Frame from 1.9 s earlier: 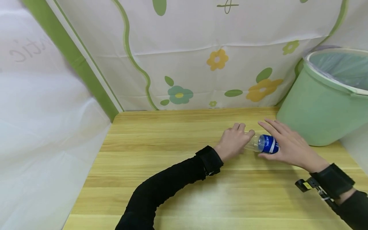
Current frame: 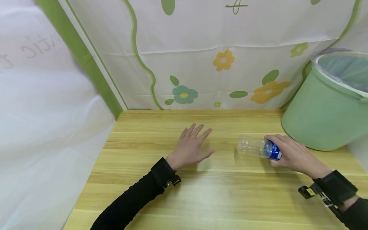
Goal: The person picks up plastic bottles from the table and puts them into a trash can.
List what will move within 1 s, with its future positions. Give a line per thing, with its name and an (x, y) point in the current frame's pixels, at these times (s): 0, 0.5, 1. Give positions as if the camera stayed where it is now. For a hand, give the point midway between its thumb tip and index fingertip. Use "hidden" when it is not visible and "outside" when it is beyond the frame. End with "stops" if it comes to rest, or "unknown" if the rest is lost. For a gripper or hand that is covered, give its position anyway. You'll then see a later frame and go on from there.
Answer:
left hand: (213, 141) (194, 137) unknown

